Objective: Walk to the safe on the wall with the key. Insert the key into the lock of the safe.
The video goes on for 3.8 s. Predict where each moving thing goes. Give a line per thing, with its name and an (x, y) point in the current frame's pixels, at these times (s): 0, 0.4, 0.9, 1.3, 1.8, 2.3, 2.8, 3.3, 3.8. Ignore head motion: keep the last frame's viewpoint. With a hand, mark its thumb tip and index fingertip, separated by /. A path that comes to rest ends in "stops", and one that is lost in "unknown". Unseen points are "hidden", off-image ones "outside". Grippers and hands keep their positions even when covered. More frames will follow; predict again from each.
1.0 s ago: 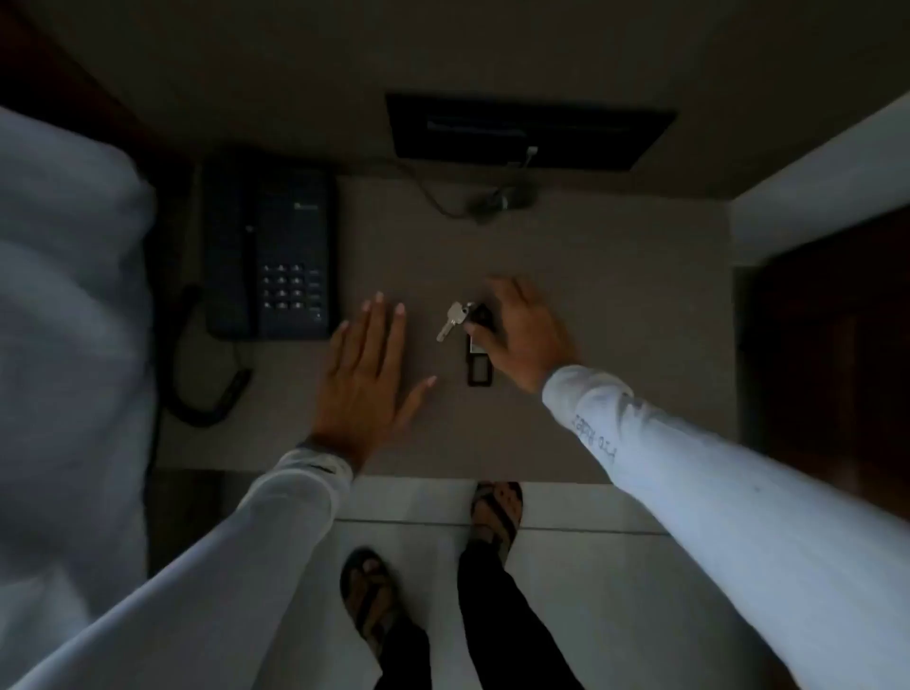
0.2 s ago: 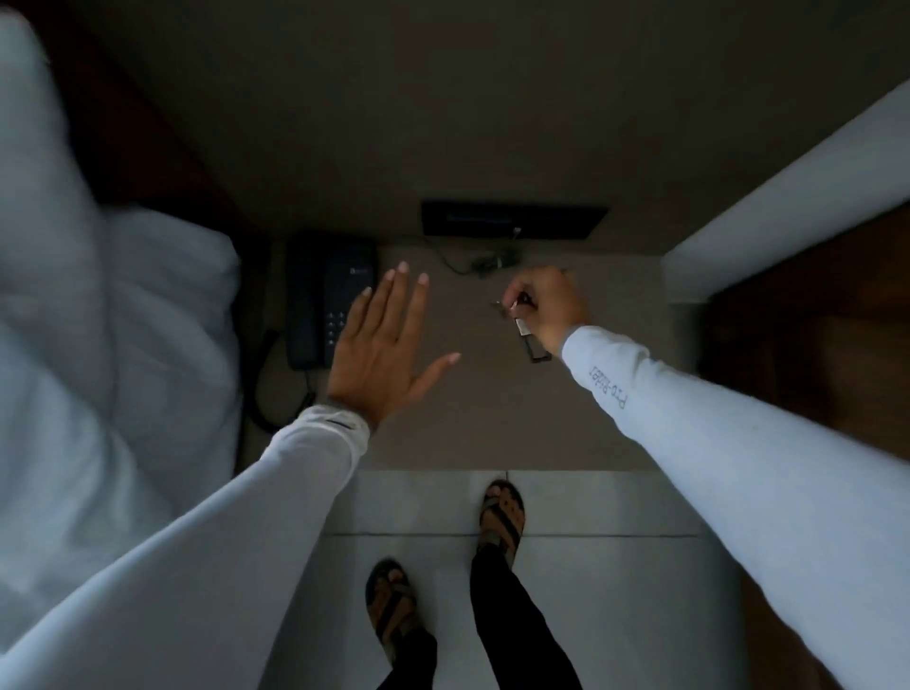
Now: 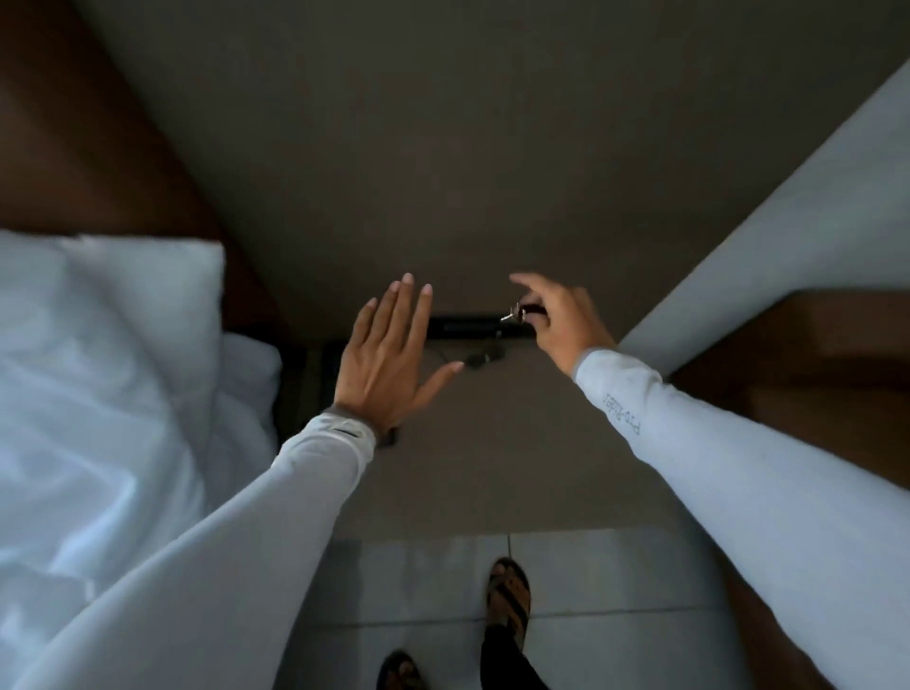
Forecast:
silver key with black fob: (520, 313) outside hidden hidden hidden hidden hidden hidden hidden
left hand: (459, 354)/(418, 283) outside unknown
right hand: (538, 318)/(512, 283) outside unknown

